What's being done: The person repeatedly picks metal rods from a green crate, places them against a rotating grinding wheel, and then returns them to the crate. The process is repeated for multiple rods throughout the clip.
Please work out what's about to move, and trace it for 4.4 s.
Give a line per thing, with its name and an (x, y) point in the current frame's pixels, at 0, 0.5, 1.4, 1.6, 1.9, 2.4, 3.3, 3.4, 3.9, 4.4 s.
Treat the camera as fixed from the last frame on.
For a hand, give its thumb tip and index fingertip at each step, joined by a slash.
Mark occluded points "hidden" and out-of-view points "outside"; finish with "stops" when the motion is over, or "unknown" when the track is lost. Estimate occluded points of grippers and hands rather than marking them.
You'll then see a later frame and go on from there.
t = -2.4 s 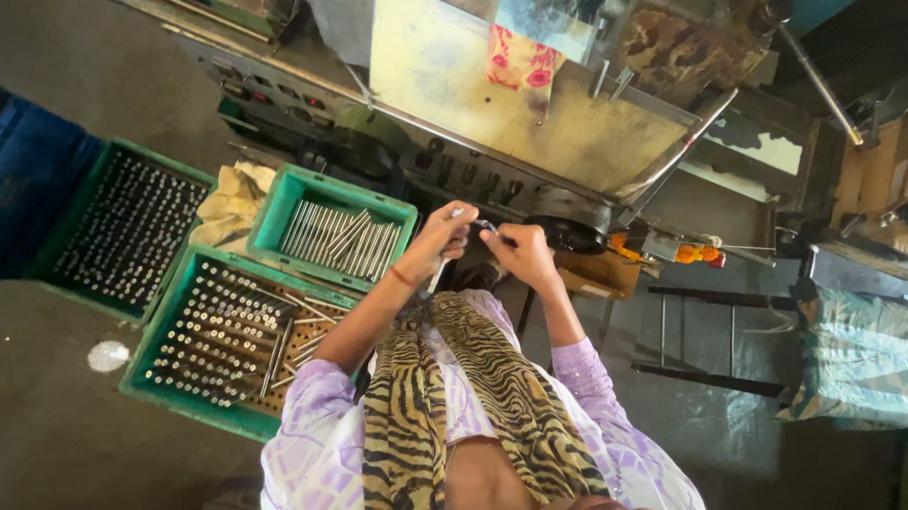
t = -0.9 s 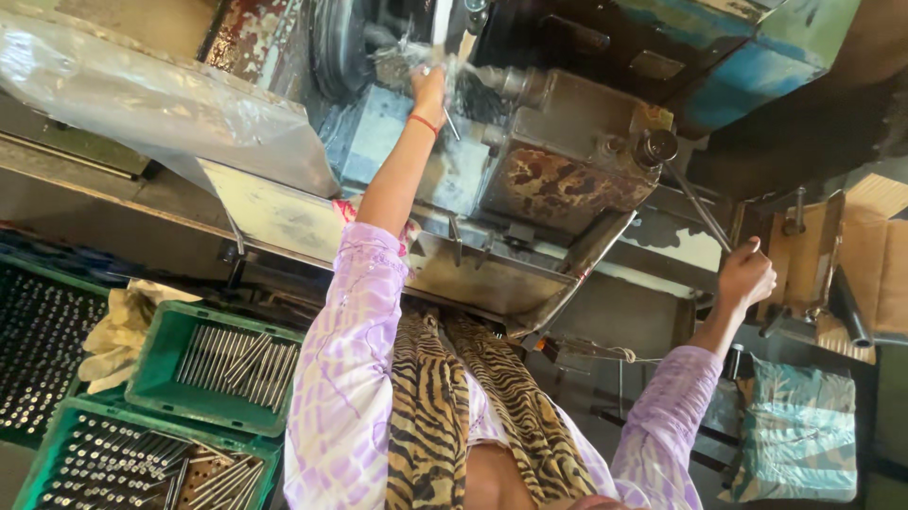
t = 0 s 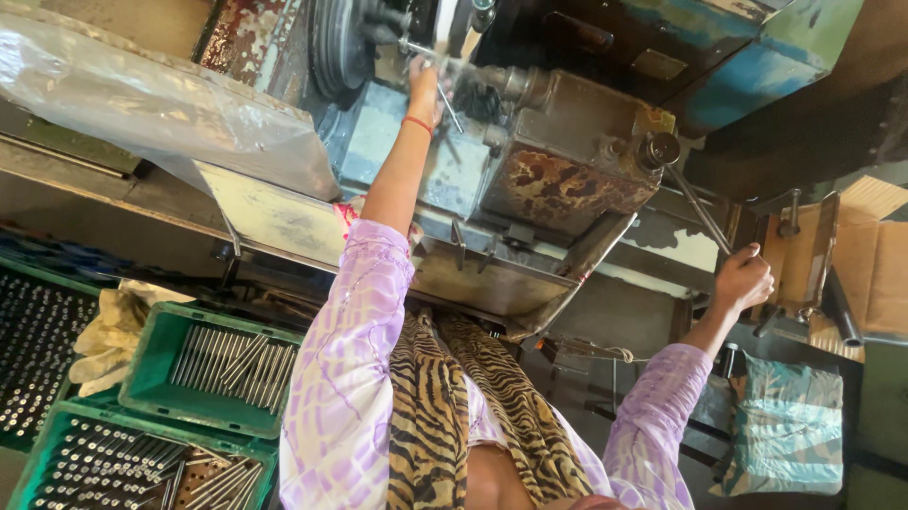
steel rod: (445, 105) (454, 97) (452, 69) (440, 62) (437, 57) (446, 64) hidden hidden hidden hidden
steel rod: (437, 57) (443, 76) (441, 72) (431, 66) (426, 63) (423, 51) (249, 349) (232, 369) (171, 434) (175, 429)
ring-shaped metal clamp with screw: (424, 67) (436, 69) (428, 44) (411, 43) (405, 43) hidden hidden hidden hidden hidden
ring-shaped metal clamp with screw: (406, 41) (412, 50) (414, 44) (397, 48) (388, 52) (335, 171) (260, 342) (242, 369) (185, 423) (187, 420)
long metal tailstock lever: (701, 211) (700, 210) (701, 210) (701, 209) (695, 216) (707, 230) stops
left hand: (443, 45)/(428, 31) (452, 49)/(439, 37) (457, 43)/(431, 28) (445, 39)/(410, 22) (439, 33)/(402, 19) (425, 6)/(417, 8) (272, 333)/(260, 346) (251, 344)/(248, 368) (183, 411)/(188, 432) (173, 409)/(192, 420)
right hand: (761, 235)/(744, 257) (762, 234)/(747, 257) (764, 235)/(742, 259) (765, 234)/(740, 260) (744, 243)/(728, 261) (652, 351)/(634, 347) (325, 350)/(322, 356) (265, 372)/(267, 381) (213, 402)/(226, 411) (198, 417)/(200, 406)

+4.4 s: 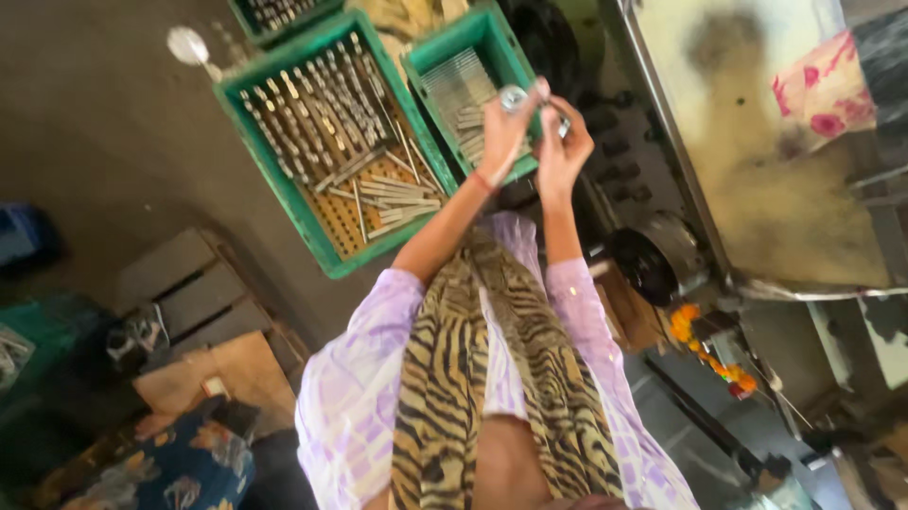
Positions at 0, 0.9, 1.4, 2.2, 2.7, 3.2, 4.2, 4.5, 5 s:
steel rod: hidden hidden (499, 144) (599, 184) (613, 173) (617, 205) (572, 233) (499, 184) (530, 152)
ring-shaped metal clamp with screw: (528, 105) (629, 196) (587, 166) (607, 187) (633, 177) (658, 199) (629, 212) (509, 147) (539, 115)
left hand: (537, 85)/(527, 109) (416, 143)/(405, 144) (510, 138)/(512, 145) (611, 208)/(619, 183) (653, 191)/(645, 178) (678, 210)/(672, 202) (636, 214)/(629, 213) (513, 132)/(502, 148) (548, 94)/(533, 116)
right hand: (547, 109)/(549, 103) (643, 217)/(641, 212) (604, 186)/(605, 178) (638, 192)/(615, 207) (647, 206)/(650, 203) (648, 236)/(651, 240) (634, 243)/(625, 264) (606, 258)/(597, 269) (691, 236)/(675, 253)

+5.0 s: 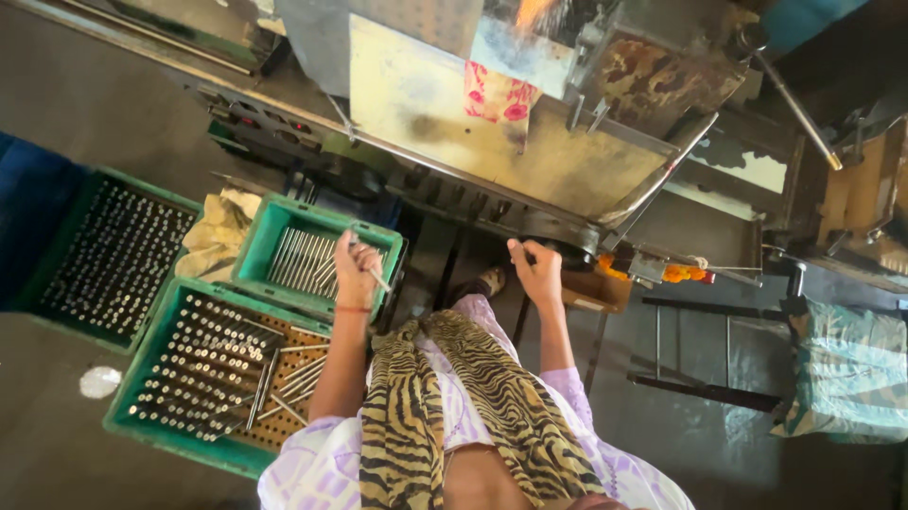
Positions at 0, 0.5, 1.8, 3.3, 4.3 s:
steel rod: (370, 271) (485, 130) (556, 7) outside outside
ring-shaped metal clamp with screw: (353, 244) (500, 79) outside outside outside
long metal tailstock lever: (797, 111) (797, 111) (786, 98) (783, 100) (790, 90)
left hand: (346, 226)/(349, 248) (512, 86)/(507, 86) outside outside outside
right hand: (512, 241)/(517, 258) (702, 132)/(698, 153) (845, 111)/(829, 141) (837, 122)/(820, 150) (847, 113)/(830, 144)

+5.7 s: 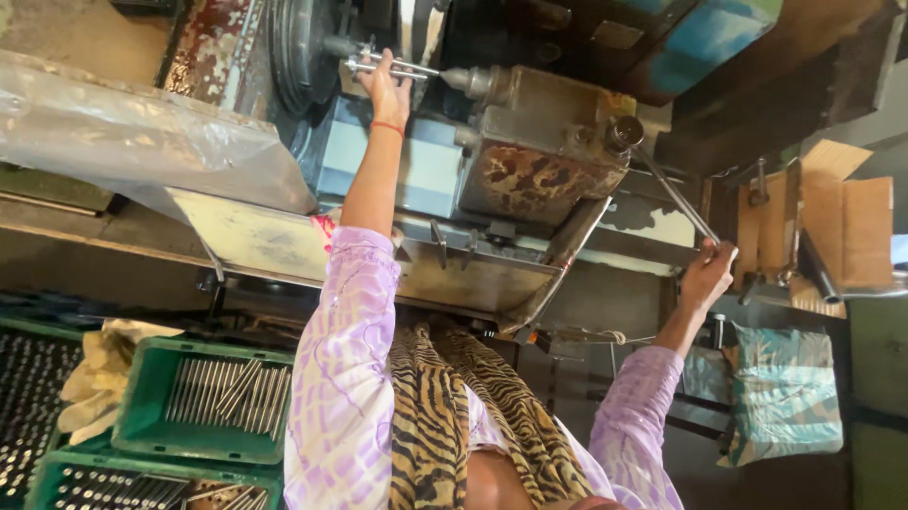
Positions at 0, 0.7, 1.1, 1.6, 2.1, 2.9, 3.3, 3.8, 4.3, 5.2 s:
steel rod: (393, 72) (350, 193) (248, 341) (241, 383) (236, 430) (245, 438) (238, 425) (261, 445) (256, 426) (197, 398)
steel rod: (404, 64) (388, 83) hidden hidden hidden hidden hidden hidden hidden hidden
ring-shaped metal clamp with screw: (355, 64) (341, 157) (272, 312) (211, 382) (214, 427) (217, 447) (193, 419) (236, 458) (211, 420) (156, 418)
ring-shaped metal clamp with screw: (369, 52) (353, 73) hidden hidden hidden hidden hidden hidden hidden hidden
small metal gauge: (470, 249) (470, 249) (476, 240) (289, 380) (242, 440) (264, 436) (280, 429) (292, 436) (309, 427) (432, 349)
left hand: (386, 31)/(359, 29) (363, 163)/(364, 181) (283, 312)/(266, 325) (196, 372)/(191, 356) (192, 414)/(196, 402) (217, 445)/(220, 433) (178, 409)/(182, 387) (234, 455)/(241, 436) (199, 399)/(198, 391) (152, 393)/(157, 398)
right hand: (710, 231)/(721, 237) (562, 354)/(562, 359) (470, 230)/(490, 235) (305, 366)/(301, 357) (240, 426)/(250, 424) (265, 415)/(280, 426) (287, 414)/(293, 412) (288, 421)/(301, 425) (306, 417)/(313, 416) (426, 343)/(422, 333)

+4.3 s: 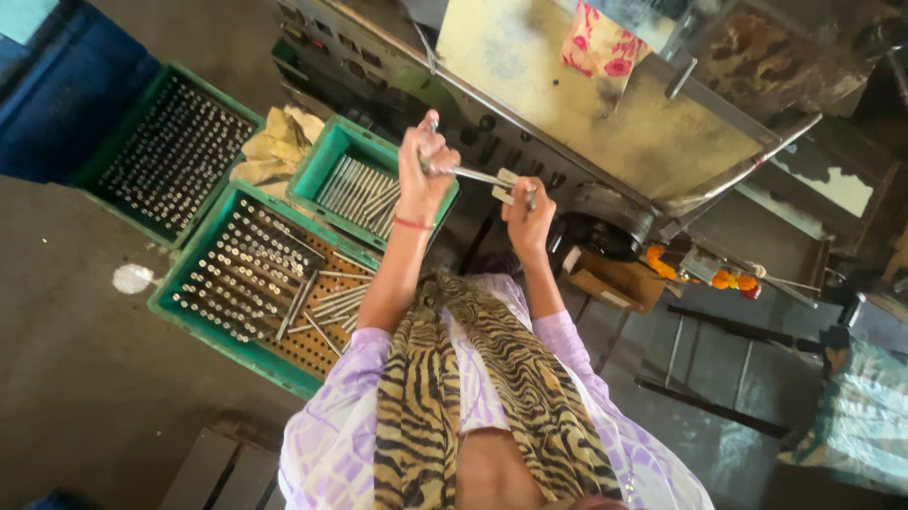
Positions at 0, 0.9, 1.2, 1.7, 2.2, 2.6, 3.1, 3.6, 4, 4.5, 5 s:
steel rod: (465, 173) (416, 139) (441, 161) (436, 168) (391, 191) (414, 204) hidden hidden hidden hidden hidden
steel rod: hidden hidden hidden hidden hidden hidden hidden (337, 260) (461, 201) (497, 204) (485, 215)
ring-shaped metal clamp with screw: (427, 156) (376, 144) (446, 151) (448, 165) (403, 182) (429, 144) (522, 207) (516, 207) (487, 189) (512, 197) (516, 178)
small metal gauge: (512, 188) (660, 145) (741, 96) (722, 95) stops
left hand: (430, 130)/(433, 121) (388, 115)/(388, 123) (464, 155)/(447, 154) (460, 151)/(447, 177) (412, 160)/(405, 188) (427, 184)/(421, 188) (341, 232)/(337, 230) (335, 233)/(344, 233) (466, 200)/(470, 184) (515, 202)/(508, 180) (536, 187)/(525, 185)
right hand: (515, 176)/(511, 187) (659, 135)/(656, 128) (733, 72)/(749, 77) (491, 165)/(482, 180) (435, 174)/(425, 174) (455, 155)/(454, 150) (539, 215)/(540, 211) (533, 218)/(534, 212) (513, 199)/(507, 192) (549, 209)/(536, 204) (552, 199)/(546, 212)

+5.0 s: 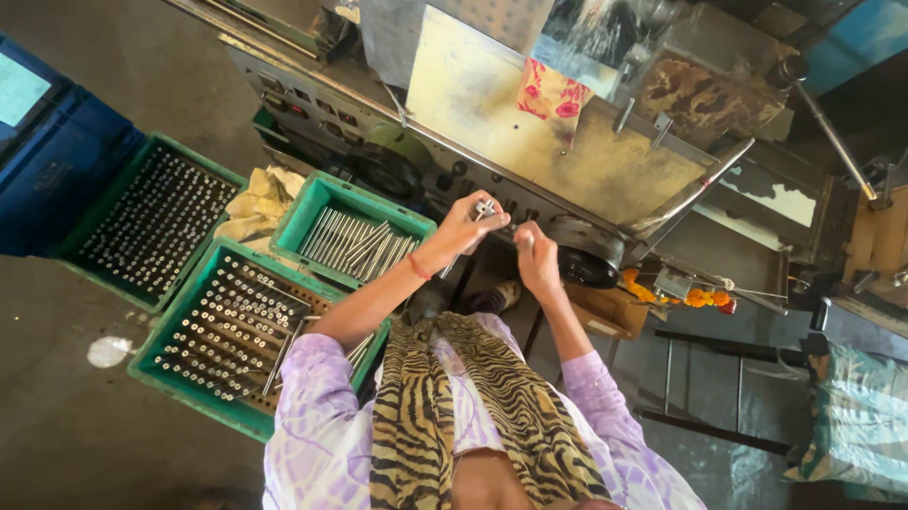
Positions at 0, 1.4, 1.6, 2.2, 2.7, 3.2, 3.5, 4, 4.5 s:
steel rod: hidden outside outside outside outside outside outside outside (466, 127)
steel rod: (461, 248) (607, 34) (596, 24) (605, 19) outside outside stops
ring-shaped metal clamp with screw: (487, 211) outside outside outside outside outside outside outside outside
ring-shaped metal clamp with screw: hidden outside outside outside outside outside outside outside (474, 115)
long metal tailstock lever: (836, 139) (834, 105) (830, 116) (826, 119) (826, 119) (823, 123) (833, 126) (837, 136) (837, 136)
small metal gauge: (661, 130) (661, 130) (661, 130) (661, 130) (661, 130) (661, 130) (661, 130) (661, 130) (695, 147)
left hand: (506, 218)/(496, 217) outside outside outside outside outside outside outside (489, 114)/(478, 129)
right hand: (522, 228)/(519, 241) (861, 130)/(876, 147) (859, 134)/(860, 163) (872, 141)/(864, 170) (878, 146)/(866, 167) (864, 152)/(851, 182) (855, 172)/(874, 165) (653, 284)/(662, 292) (685, 137)/(693, 144)

